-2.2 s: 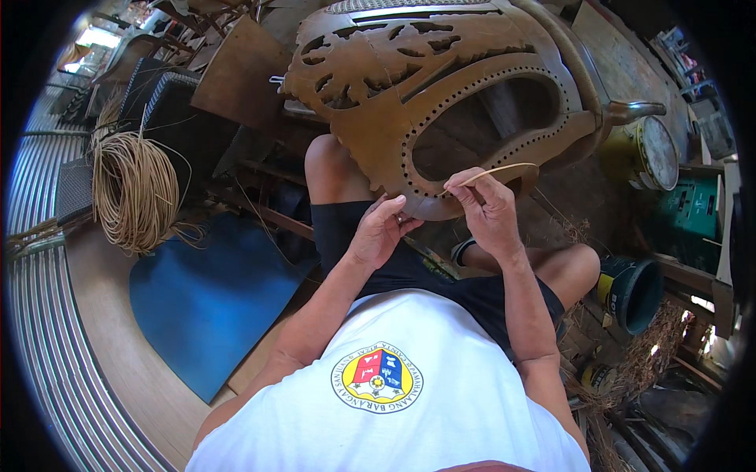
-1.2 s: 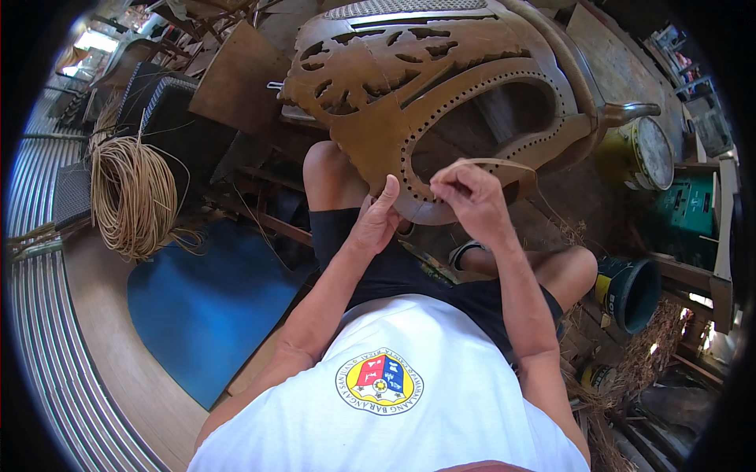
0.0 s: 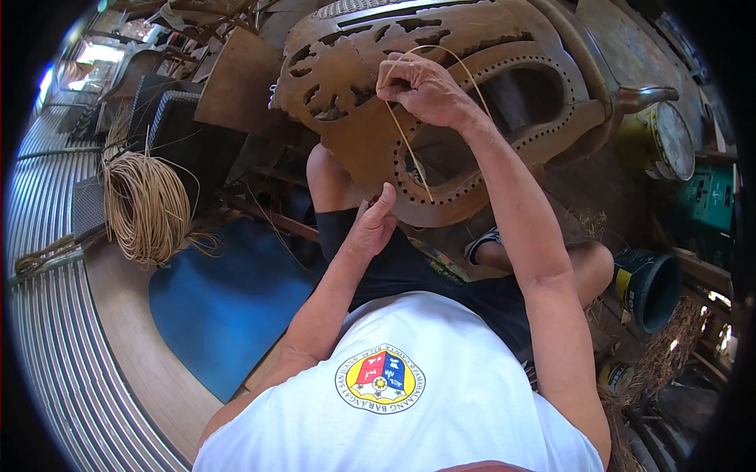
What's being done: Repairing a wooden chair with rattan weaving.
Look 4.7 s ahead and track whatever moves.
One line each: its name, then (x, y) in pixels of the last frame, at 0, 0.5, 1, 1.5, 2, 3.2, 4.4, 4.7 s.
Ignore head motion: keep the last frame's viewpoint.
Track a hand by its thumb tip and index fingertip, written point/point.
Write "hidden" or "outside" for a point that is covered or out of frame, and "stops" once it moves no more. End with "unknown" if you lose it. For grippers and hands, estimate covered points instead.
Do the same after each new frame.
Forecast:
thin rattan strand: (425, 46) (417, 52) stops
left hand: (384, 186)/(398, 168) (383, 185)/(397, 169) (383, 186)/(399, 169) (390, 185)/(404, 170) (383, 186)/(397, 171) (380, 186)/(395, 168) (426, 210)/(411, 184) (417, 204)/(408, 183)
right hand: (387, 92)/(387, 90) (378, 92)/(381, 91) (372, 97)/(375, 94) stops

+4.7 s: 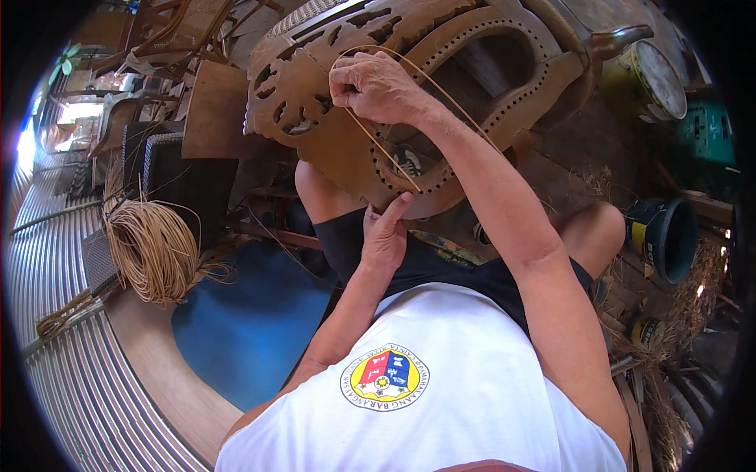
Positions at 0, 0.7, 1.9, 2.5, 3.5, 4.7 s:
left hand: (407, 197)/(396, 177) (385, 186)/(394, 173) (366, 163)/(385, 156) (363, 173)/(388, 159) (362, 180)/(393, 166) (361, 181)/(391, 165)

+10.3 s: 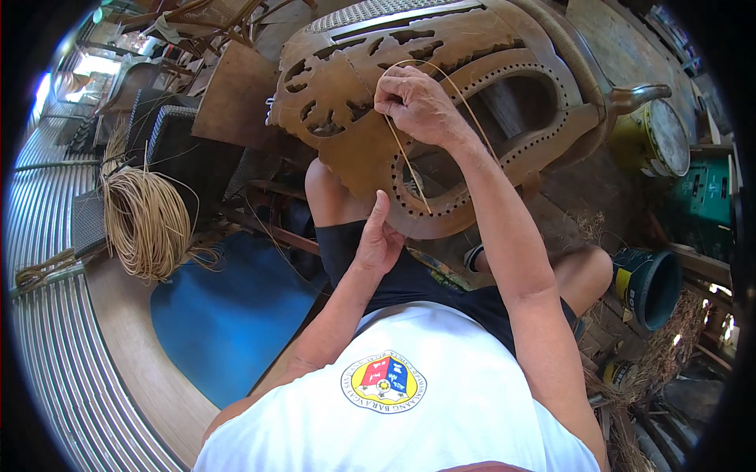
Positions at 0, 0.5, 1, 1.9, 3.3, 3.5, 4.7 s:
thin rattan strand: (415, 60) (415, 61) (414, 61) (404, 65) (518, 111) (537, 147) (506, 171)
left hand: (377, 192)/(400, 182) (378, 193)/(402, 181) (378, 192)/(402, 182) (378, 192)/(401, 182) (395, 198)/(415, 184) (391, 195)/(413, 182) (392, 179)/(405, 166)
right hand: (381, 105)/(387, 102) (381, 104)/(389, 103) (381, 104)/(389, 103) (369, 112)/(376, 108) (471, 164)/(477, 162) (483, 192)/(491, 190) (455, 222)/(461, 219)

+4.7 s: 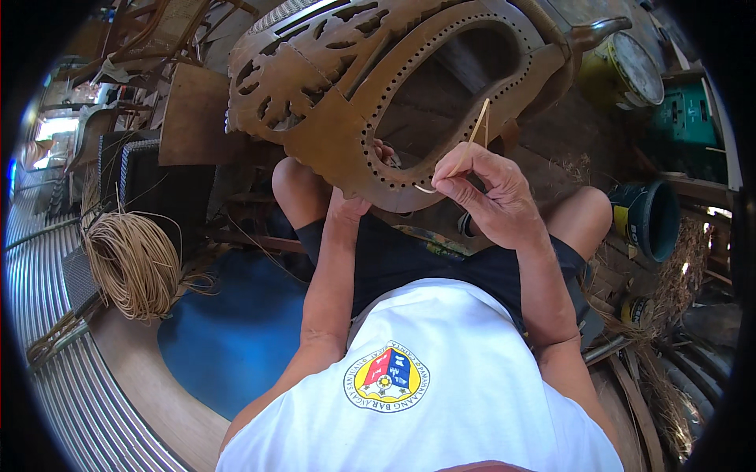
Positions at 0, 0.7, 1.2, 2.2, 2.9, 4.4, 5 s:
thin rattan strand: (480, 120) (380, 47) (482, 134) (492, 146) (491, 145) (502, 167) (509, 171)
left hand: (366, 158)/(376, 143) (357, 159)/(372, 145) (355, 162)/(355, 145) (349, 146)/(370, 147) (354, 149)/(374, 137) (353, 153)/(366, 139) (361, 164)/(383, 151)
right hand: (438, 185)/(443, 180) (376, 110)/(381, 106) (439, 192)/(443, 189) (446, 190)/(449, 187) (442, 186)/(446, 181) (446, 194)/(446, 189) (452, 194)/(453, 189)

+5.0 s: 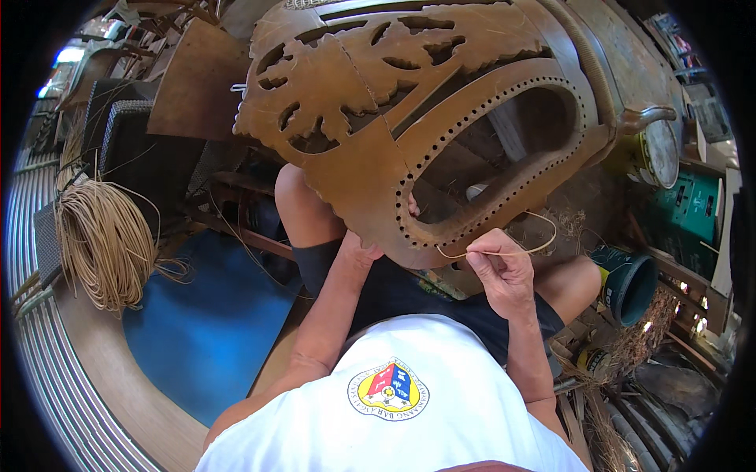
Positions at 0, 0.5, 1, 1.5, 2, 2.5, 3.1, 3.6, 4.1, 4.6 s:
left hand: (379, 196)/(403, 185) (367, 183)/(398, 176) (366, 211)/(391, 179) (363, 195)/(384, 185) (373, 185)/(400, 173) (371, 184)/(398, 179) (376, 179)/(400, 173) (379, 191)/(395, 174) (382, 193)/(395, 175) (379, 190)/(389, 165)
right hand: (469, 257)/(470, 252) (468, 260)/(470, 254) (469, 253)/(467, 250) (468, 251)/(469, 248) (469, 251)/(469, 247) (469, 248)/(469, 245) (470, 247)/(470, 245) (471, 244)/(473, 243) (473, 242)/(474, 241) (474, 238)/(473, 239)

